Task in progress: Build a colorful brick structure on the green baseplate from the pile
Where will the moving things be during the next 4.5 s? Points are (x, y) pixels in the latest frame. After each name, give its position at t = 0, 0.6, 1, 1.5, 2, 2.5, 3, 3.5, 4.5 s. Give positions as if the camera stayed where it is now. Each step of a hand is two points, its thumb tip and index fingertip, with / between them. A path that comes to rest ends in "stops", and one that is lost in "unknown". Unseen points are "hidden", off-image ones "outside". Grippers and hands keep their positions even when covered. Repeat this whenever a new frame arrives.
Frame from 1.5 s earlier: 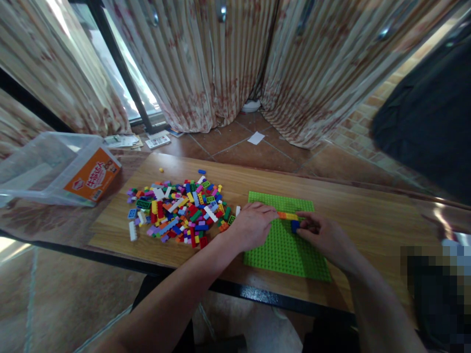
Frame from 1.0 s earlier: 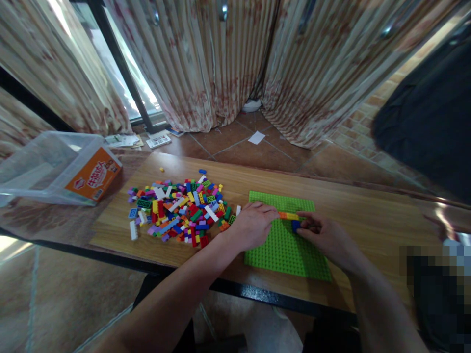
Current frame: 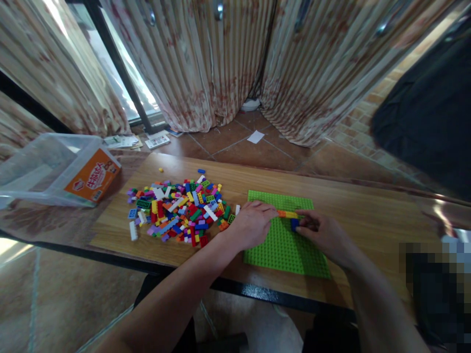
dark blue brick: hidden (234, 238) (234, 238) (234, 238) (234, 238) (234, 237) (279, 218) (271, 214) (268, 212)
left hand: (270, 223)/(280, 219) (260, 209)/(269, 201) (249, 198)/(257, 193) (244, 194)/(252, 188) (242, 191)/(249, 185) (244, 194)/(252, 190) (255, 206)/(261, 204) (262, 215)/(270, 213) (261, 215)/(269, 212)
right hand: (296, 228)/(293, 215) (293, 229)/(292, 213) (291, 226)/(291, 212) (291, 224)/(292, 212) (245, 239)/(237, 228) (234, 239)/(228, 235) (276, 218)/(276, 211) (276, 219)/(269, 216) (269, 220)/(265, 219)

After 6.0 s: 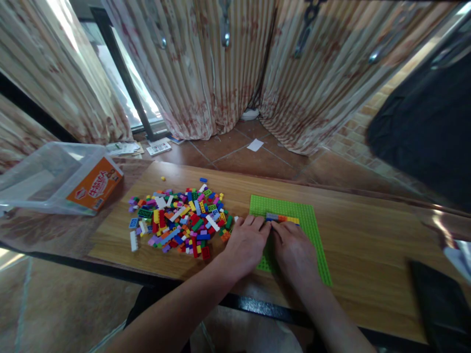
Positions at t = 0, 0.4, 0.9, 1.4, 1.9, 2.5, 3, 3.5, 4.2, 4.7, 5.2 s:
left hand: (263, 236)/(270, 227) (267, 234)/(268, 228) (263, 227)/(271, 224) (262, 224)/(263, 231) (265, 223)/(266, 227) (265, 223)/(267, 226) (265, 222)/(266, 228) (252, 214)/(256, 222) (229, 198)/(234, 204) (222, 193)/(227, 199) (226, 196)/(231, 201)
right hand: (276, 231)/(269, 226) (277, 232)/(269, 224) (279, 227)/(271, 222) (278, 227)/(273, 231) (276, 226)/(272, 230) (277, 226)/(271, 230) (278, 226)/(273, 230) (272, 229)/(269, 218) (268, 230)/(269, 218) (266, 228)/(266, 219) (236, 242)/(231, 230)

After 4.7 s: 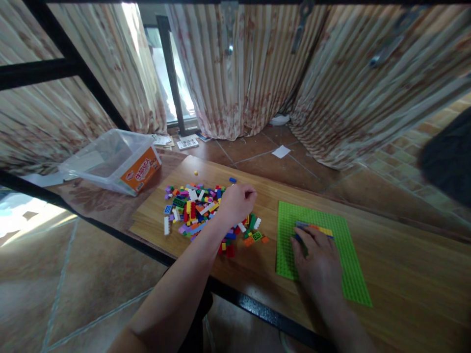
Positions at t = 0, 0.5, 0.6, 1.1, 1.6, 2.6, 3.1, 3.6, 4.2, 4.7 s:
lime green brick: (257, 236) (257, 236) (256, 238) (261, 243) (296, 232) (301, 240) stops
left hand: (253, 194)/(257, 202) (257, 198)/(260, 204) (257, 199)/(261, 205) (260, 201)/(264, 208) (294, 234)/(295, 238) (288, 241)/(290, 245) (295, 247)/(294, 247) (297, 247)/(294, 247) (298, 247)/(300, 249) (297, 246)/(299, 251)
right hand: (294, 239)/(294, 229) (261, 246)/(256, 233) (260, 246)/(256, 234) (260, 246)/(261, 243) (294, 237)/(291, 231) (304, 244)/(302, 246) stops

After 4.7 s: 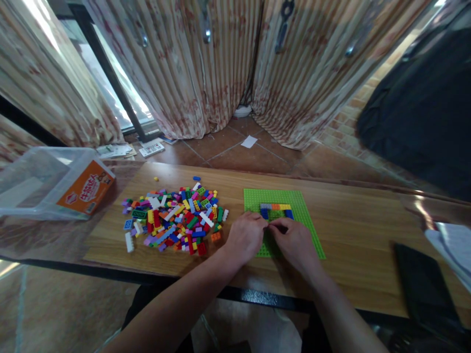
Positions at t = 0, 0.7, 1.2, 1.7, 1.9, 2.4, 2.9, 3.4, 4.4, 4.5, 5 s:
dark green brick: (220, 214) (220, 214) (220, 214) (220, 214) (220, 214) (220, 214) (220, 214) (220, 214) (217, 230) (220, 230) (272, 230)
left hand: (264, 227)/(267, 231) (263, 224)/(268, 224) (264, 224)/(267, 225) (264, 224)/(267, 225) (264, 224)/(268, 224) (252, 206)/(258, 209) (209, 178)/(216, 178) (208, 179)/(215, 179) (218, 186)/(225, 186) (219, 187)/(226, 187) (252, 214)/(258, 218)
right hand: (271, 224)/(267, 227) (273, 223)/(269, 228) (273, 223)/(268, 228) (273, 223)/(267, 228) (272, 223)/(268, 229) (301, 208)/(298, 211) (243, 237)/(238, 234) (227, 230)/(222, 214) (219, 235)/(213, 227) (222, 235)/(215, 227) (273, 232)/(270, 229)

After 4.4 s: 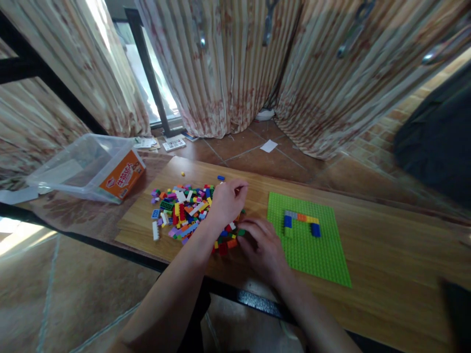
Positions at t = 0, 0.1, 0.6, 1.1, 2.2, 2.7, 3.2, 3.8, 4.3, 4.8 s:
dark green brick: (241, 232) (245, 233) (297, 241) (289, 237) stops
left hand: (245, 188)/(252, 189) (246, 189)/(253, 190) (278, 222)/(284, 226) (280, 237)/(288, 238) (287, 236)/(284, 233) (287, 235)/(281, 233) (287, 235)/(281, 231) (285, 227)/(280, 231) (285, 230)/(283, 230) (283, 233)/(286, 232)
right hand: (242, 237)/(237, 229) (247, 238)/(240, 230) (299, 244)/(294, 240) (296, 239)/(291, 235) (295, 241)/(289, 238) (295, 242)/(288, 239) (294, 241)/(289, 238) (294, 242)/(289, 238) (294, 242)/(287, 229) (294, 241)/(283, 234)

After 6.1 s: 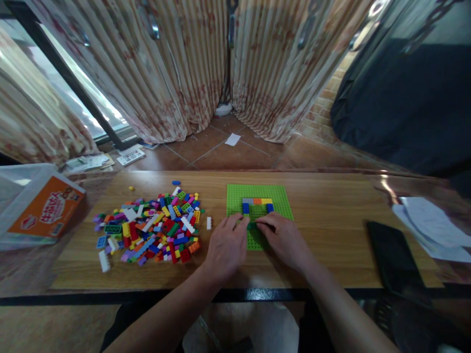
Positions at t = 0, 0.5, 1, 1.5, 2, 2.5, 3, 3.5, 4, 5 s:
orange brick: (194, 247) (194, 247) (194, 247) (194, 247) (194, 250) (201, 250) (264, 222) (260, 226) stops
left hand: (245, 231)/(250, 220) (248, 242)/(253, 228) (250, 241)/(253, 228) (239, 222)/(244, 216) (192, 191)/(199, 188) (198, 194)/(205, 191) (224, 207)/(232, 207) (239, 222)/(246, 219) (252, 236)/(258, 226) (255, 236)/(258, 228)
right hand: (259, 224)/(253, 225) (257, 222)/(252, 226) (257, 224)/(252, 227) (255, 221)/(253, 221) (200, 255)/(192, 249) (203, 252)/(197, 251) (266, 225)/(260, 221) (262, 227)/(256, 228) (261, 225)/(255, 229) (262, 225)/(257, 222)

